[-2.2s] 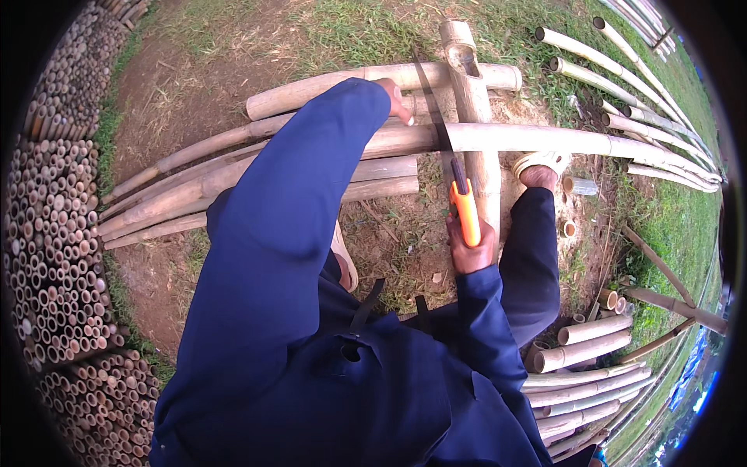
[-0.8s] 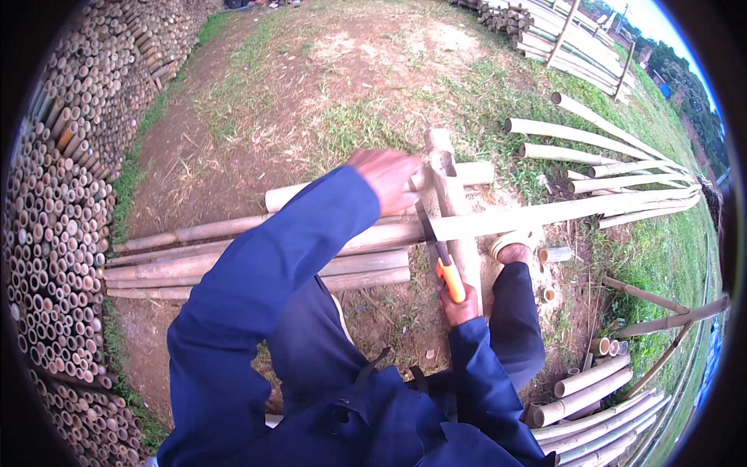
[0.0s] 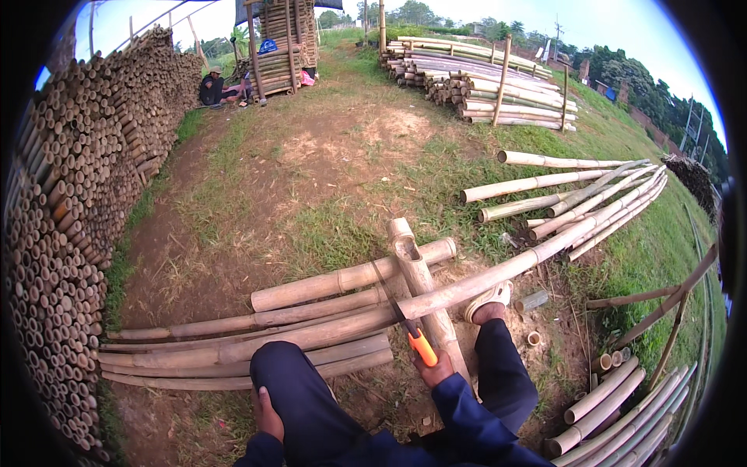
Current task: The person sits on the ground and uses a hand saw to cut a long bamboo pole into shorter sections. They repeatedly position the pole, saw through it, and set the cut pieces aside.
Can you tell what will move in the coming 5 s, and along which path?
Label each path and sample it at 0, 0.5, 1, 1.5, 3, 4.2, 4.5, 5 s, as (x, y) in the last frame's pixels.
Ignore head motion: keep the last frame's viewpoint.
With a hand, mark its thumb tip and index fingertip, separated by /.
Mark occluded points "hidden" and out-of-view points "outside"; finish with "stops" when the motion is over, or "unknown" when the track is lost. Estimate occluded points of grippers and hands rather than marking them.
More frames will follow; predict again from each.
hand saw with orange handle: (410, 325) (410, 325) (410, 326) (410, 327) (411, 334) (434, 374) (435, 379) (441, 390)
left hand: (266, 387)/(259, 380) (303, 386)/(277, 355) unknown
right hand: (412, 359)/(417, 359) (412, 360)/(417, 357) (412, 360)/(418, 360) (411, 361)/(417, 360) (418, 377)/(423, 376) (437, 410)/(440, 399) (438, 413)/(438, 402) (442, 419)/(443, 402)

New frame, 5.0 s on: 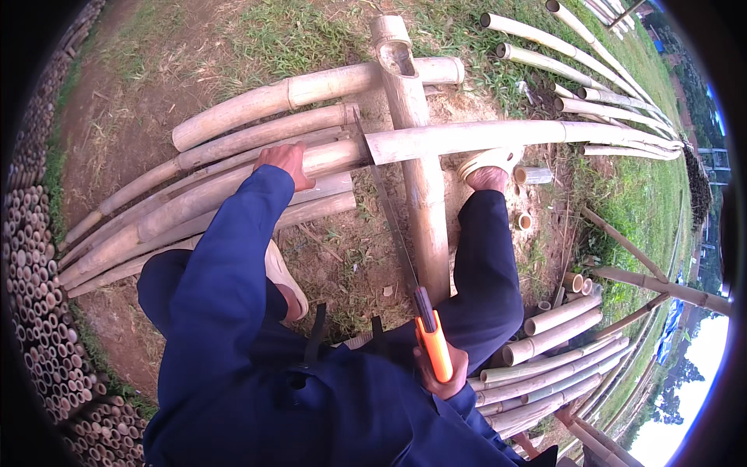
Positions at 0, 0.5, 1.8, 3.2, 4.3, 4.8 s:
hand saw with orange handle: (418, 286) (422, 289) (418, 285) (419, 283) (392, 204) (390, 208)
right hand: (413, 331)/(418, 306) (417, 333)/(420, 313) (415, 336)/(418, 315) (414, 329)/(417, 308) (394, 270)/(399, 270) (392, 277)/(396, 272)

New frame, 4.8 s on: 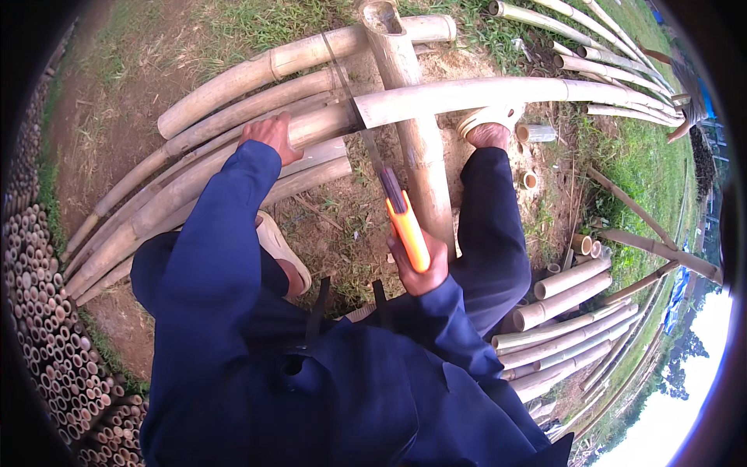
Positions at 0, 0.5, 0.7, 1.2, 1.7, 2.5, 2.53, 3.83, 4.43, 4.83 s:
hand saw with orange handle: (386, 173) (413, 236) (399, 181) (385, 141) (385, 160) (411, 231) (417, 250) (417, 243) (410, 206) (417, 229)
left hand: (301, 156)/(285, 126) (299, 148)/(283, 118) (304, 150)/(288, 120) (305, 151)/(289, 121) (303, 148)/(287, 118) (298, 155)/(284, 126) (298, 155)/(284, 126) (297, 150)/(285, 121) (301, 143)/(289, 119) (298, 139)/(285, 115)
right hand: (393, 245)/(397, 240) (412, 290)/(414, 276) (407, 258)/(410, 250) (391, 219)/(398, 224) (387, 230)/(394, 231) (406, 275)/(408, 260) (414, 297)/(416, 277) (416, 295)/(419, 281) (409, 265)/(411, 253) (414, 280)/(416, 263)

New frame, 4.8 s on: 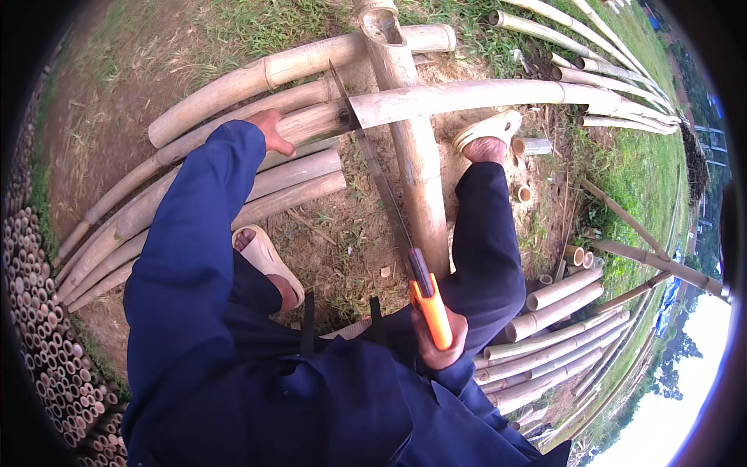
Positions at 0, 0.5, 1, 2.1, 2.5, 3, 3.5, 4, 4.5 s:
hand saw with orange handle: (413, 249) (402, 223) (389, 181) (398, 220) (387, 197) (400, 230) (412, 266) (369, 174) (356, 160)
long bamboo pole: (377, 109) (380, 111) (385, 117) (375, 110) (373, 108) (372, 112) (370, 113) (372, 110) (360, 111)
right hand: (409, 300)/(411, 284) (404, 288)/(407, 275) (396, 255)/(401, 251) (400, 292)/(403, 278) (394, 272)/(397, 260) (402, 296)/(405, 283) (411, 315)/(413, 294) (367, 235)/(375, 226) (361, 220)/(372, 210)

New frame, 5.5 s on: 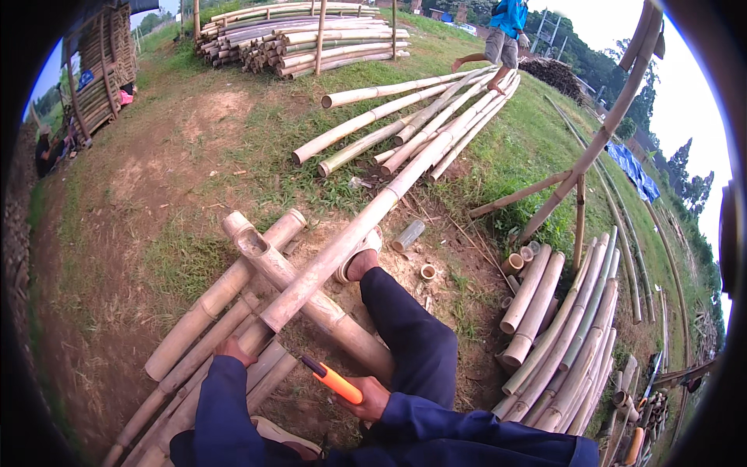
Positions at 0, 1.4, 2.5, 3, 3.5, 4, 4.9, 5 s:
hand saw with orange handle: (308, 361) (356, 385) (291, 340) (296, 345) (316, 361) (355, 385) (359, 391) (337, 370)
right hand: (340, 402)/(341, 394) (381, 420)/(376, 410) (323, 381)/(332, 381) (332, 388)/(337, 384) (350, 401)/(353, 397) (377, 418)/(372, 409) (382, 420)/(374, 408) (370, 408)/(367, 400)

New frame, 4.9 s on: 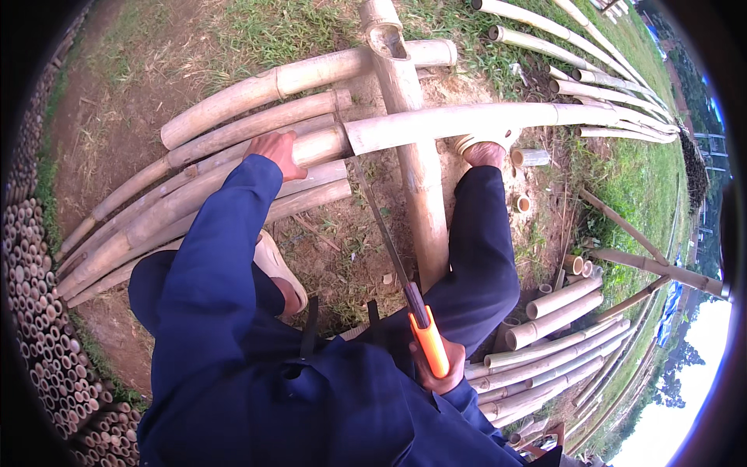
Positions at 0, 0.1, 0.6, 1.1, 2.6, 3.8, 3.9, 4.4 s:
hand saw with orange handle: (410, 284) (401, 243) (385, 182) (368, 192) (389, 218) (404, 268) (417, 304) (410, 294)
long bamboo pole: (370, 134) (378, 129) (391, 138) (365, 129) (402, 154) (388, 152) stops
left hand: (302, 171)/(293, 139) (303, 163)/(293, 131) (309, 175)/(302, 138) (290, 166)/(284, 131) (312, 179)/(307, 148) stops
right hand: (410, 332)/(412, 314) (406, 310)/(408, 298) (388, 257)/(392, 256) (367, 255)/(374, 251) (383, 275)/(386, 275) (403, 331)/(408, 323) (410, 355)/(413, 345) (407, 342)/(410, 339)

